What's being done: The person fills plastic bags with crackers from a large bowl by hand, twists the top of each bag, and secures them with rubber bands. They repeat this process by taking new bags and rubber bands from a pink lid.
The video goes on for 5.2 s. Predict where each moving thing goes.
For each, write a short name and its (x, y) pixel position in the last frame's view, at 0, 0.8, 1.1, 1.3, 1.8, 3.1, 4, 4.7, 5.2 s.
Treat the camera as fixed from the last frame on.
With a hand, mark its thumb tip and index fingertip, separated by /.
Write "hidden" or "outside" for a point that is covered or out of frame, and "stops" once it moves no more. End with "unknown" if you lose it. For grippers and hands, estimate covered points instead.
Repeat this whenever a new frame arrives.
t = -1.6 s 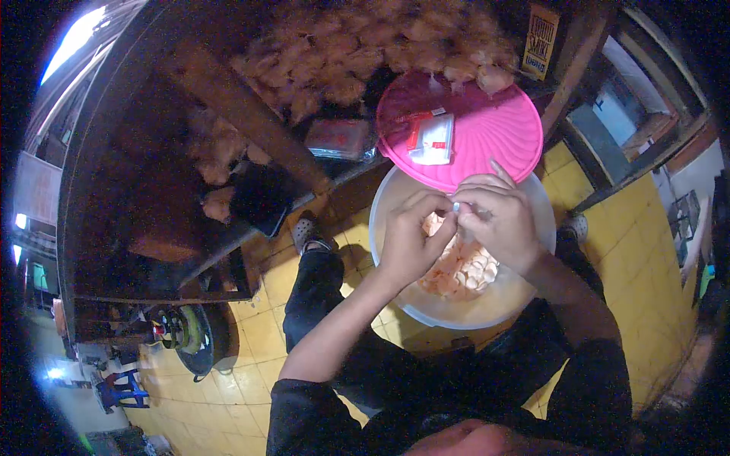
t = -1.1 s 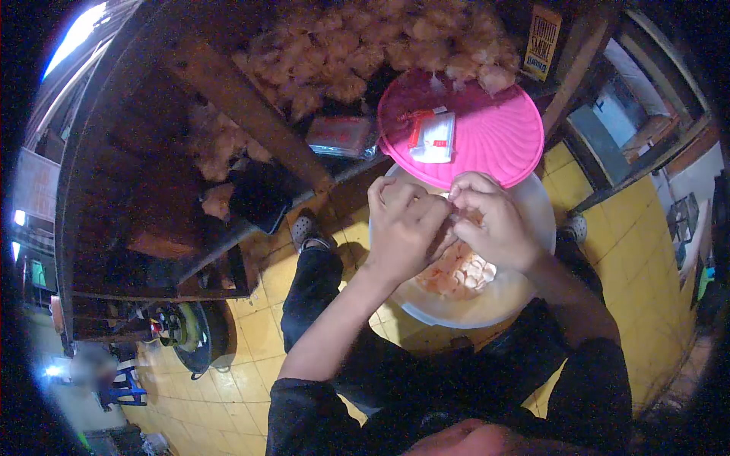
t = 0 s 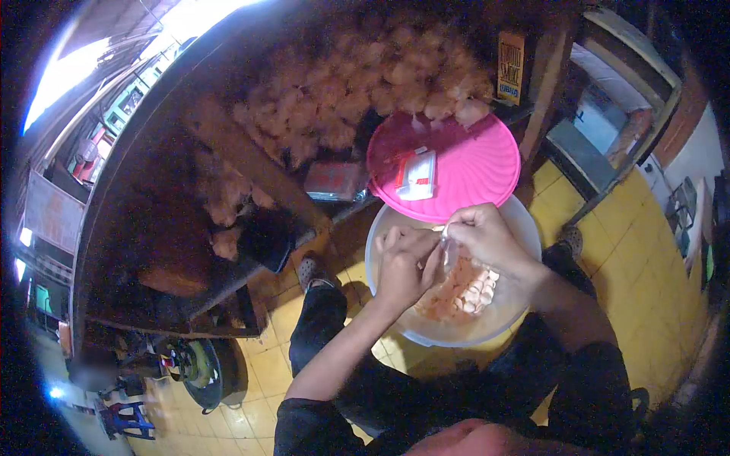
clear plastic bag for crackers: hidden hidden hidden hidden (432, 195) (397, 207) (400, 251) (378, 252) (387, 254)
pack of plastic bags with red label: (415, 174) (417, 175) (421, 171) (420, 170) (425, 172) (446, 194) stops
left hand: (438, 245)/(439, 233) (398, 204)/(411, 185) (413, 194)/(418, 185) (423, 196)/(424, 191) (422, 199)/(425, 190) (395, 196)/(389, 200) (400, 234)/(404, 253) (365, 244)/(366, 226) (366, 242)/(366, 237)
right hand: (448, 226)/(444, 235) (452, 224)/(449, 210) (436, 208)/(433, 199) (439, 199)/(434, 188) (449, 189)/(444, 180) (422, 245)/(421, 206) (404, 251)/(423, 259) (416, 262)/(412, 263) (417, 301)/(418, 298)

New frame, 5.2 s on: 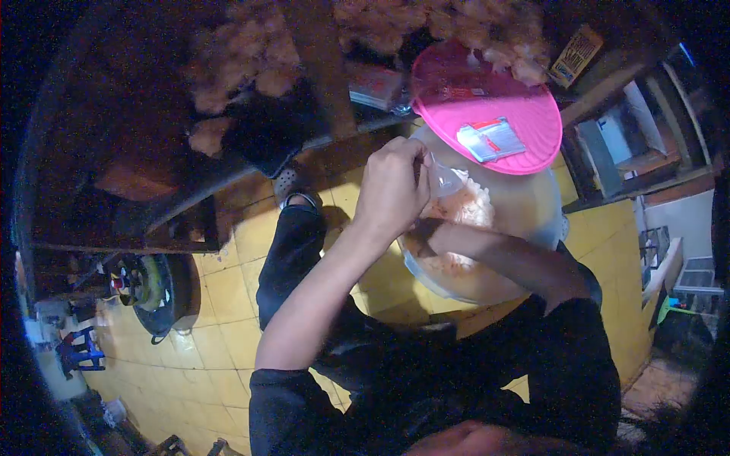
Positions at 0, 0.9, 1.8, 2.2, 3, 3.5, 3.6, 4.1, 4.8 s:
clear plastic bag for crackers: (443, 182) (484, 211) (447, 220) (445, 214) (448, 189) (463, 206) (466, 214) (457, 205) (444, 198)
handful of crackers: hidden hidden hidden hidden (489, 175) (469, 182) (468, 186) hidden hidden
left hand: (419, 162)/(422, 156) (486, 217)/(498, 181) (425, 202)/(436, 200) (423, 202)/(437, 199) (436, 179)/(446, 164) (461, 190)/(466, 171) (458, 195)/(463, 175) (442, 195)/(450, 172) (415, 182)/(432, 169)
right hand: (422, 241)/(421, 238) (496, 192)/(488, 173) (440, 243)/(437, 236) (452, 271)/(444, 262) (504, 163)/(482, 157) (480, 188)/(478, 171) (482, 199)/(478, 181) (475, 194)/(467, 180) (453, 276)/(449, 271)

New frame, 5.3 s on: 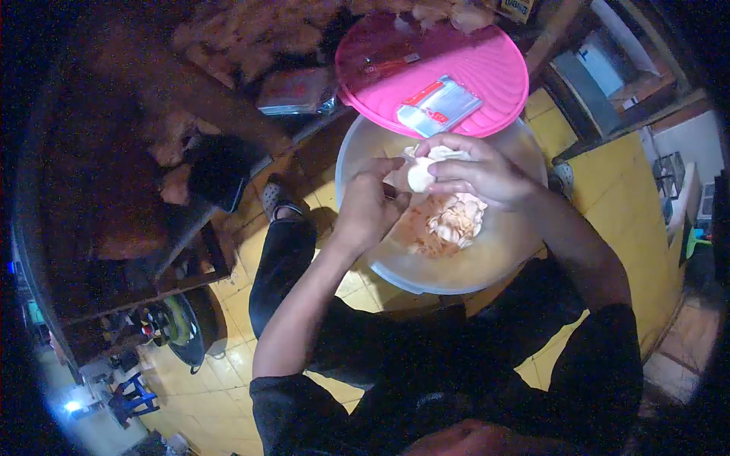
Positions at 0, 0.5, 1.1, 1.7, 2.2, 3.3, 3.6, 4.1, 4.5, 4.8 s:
clear plastic bag for crackers: (408, 196) (423, 199) (414, 193) (421, 191) (430, 193) (416, 205) (427, 204) (414, 189) (430, 178) (447, 175)
left hand: (403, 192)/(399, 164) (418, 195)/(411, 166) (389, 175)/(393, 152) (422, 178)/(430, 186) (422, 184)/(451, 203) (410, 188)/(407, 206) (408, 178)/(397, 172) (400, 160)/(400, 148) (420, 157)/(415, 147) (436, 152)/(432, 136)
right hand: (432, 172)/(419, 159) (432, 187)/(428, 170) (423, 184)/(411, 163) (460, 111)/(440, 105) (428, 173)/(412, 163) (415, 195)/(406, 183) (416, 160)/(417, 157) (414, 160)/(402, 139) (429, 145)/(429, 141) (450, 135)/(445, 126)

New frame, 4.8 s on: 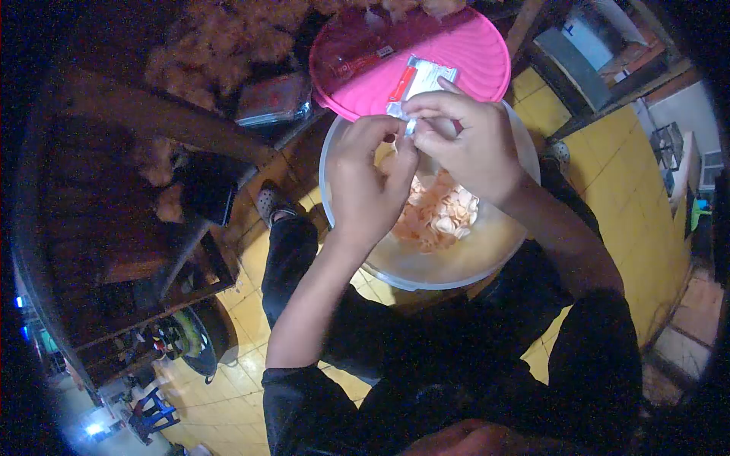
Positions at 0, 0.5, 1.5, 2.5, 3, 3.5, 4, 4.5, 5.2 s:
clear plastic bag for crackers: (420, 165) (420, 181) (443, 217) hidden hidden hidden hidden hidden hidden
clear plastic bag for crackers: hidden hidden hidden hidden hidden (424, 89) (458, 83) (424, 76) hidden
pack of plastic bags with red label: (422, 84) (422, 84) (422, 84) (432, 75) (420, 79) (416, 69) (404, 87) (409, 84) (416, 80)
left hand: (407, 142)/(401, 126) (420, 177)/(404, 154) (430, 187)/(429, 173) (401, 99)/(404, 81) (406, 95)/(411, 86) (399, 95)/(404, 87) (385, 77)/(389, 58) (427, 117)/(424, 117) (334, 173)/(318, 162)
right hand: (418, 123)/(412, 114) (425, 168)/(428, 158) (442, 149)/(439, 170) (423, 122)/(410, 110) (431, 96)/(427, 90) (442, 82)/(436, 78) (496, 41)/(483, 33) (464, 44)/(450, 35) (393, 177)/(399, 186)

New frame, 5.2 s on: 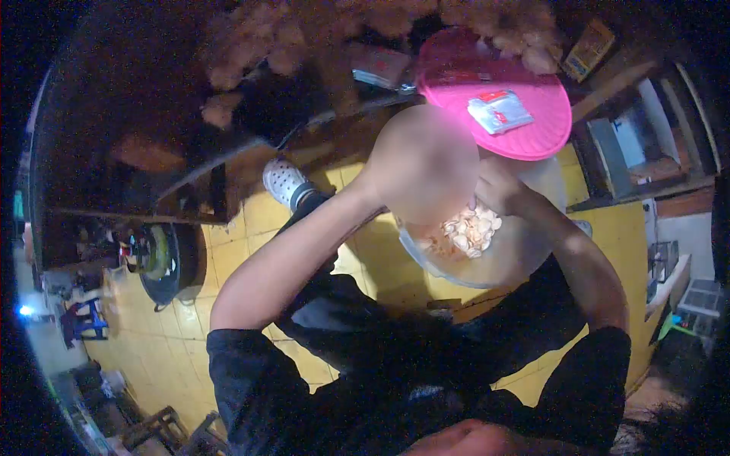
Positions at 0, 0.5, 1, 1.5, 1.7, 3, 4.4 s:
clear plastic bag for crackers: hidden hidden (450, 157) (481, 176) (481, 179) (459, 206) (459, 196)
handful of crackers: hidden hidden (491, 209) (501, 171) (499, 170) hidden hidden
left hand: (443, 145)/(433, 131) (426, 162)/(433, 158) (432, 148)/(445, 142) (489, 187)/(499, 150) (485, 189)/(496, 156) (465, 171)/(468, 164) (456, 148)/(461, 148)
right hand: (461, 176)/(459, 186) (441, 247)/(430, 241) (487, 211)/(468, 197) (496, 164)/(489, 154) (495, 162)/(491, 152) (468, 184)/(463, 164) (495, 158)/(484, 150)

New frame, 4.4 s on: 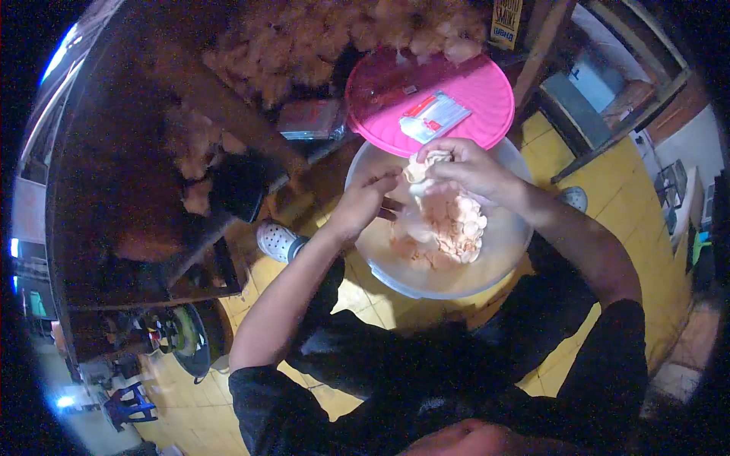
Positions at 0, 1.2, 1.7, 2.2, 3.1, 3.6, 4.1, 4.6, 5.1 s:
clear plastic bag for crackers: (411, 217) (399, 214) (400, 223) (376, 223) (380, 206) (423, 211) (408, 210) (409, 217) (401, 206)
handful of crackers: (423, 171) (402, 186) hidden hidden hidden hidden hidden hidden hidden
left hand: (391, 175)/(401, 171) (393, 174)/(395, 167) (394, 181)/(402, 177) (356, 188)/(370, 183) (362, 185)/(372, 173) (414, 190)/(419, 172) (393, 176)/(399, 163) (396, 198)/(411, 183) (400, 185)/(403, 161)
right hand: (426, 172)/(417, 166) (411, 186)/(400, 168) (407, 199)/(404, 190) (387, 197)/(390, 198) (435, 251)/(426, 246) (425, 190)/(415, 196) (409, 180)/(414, 173) (420, 185)/(420, 180) (402, 194)/(393, 175)

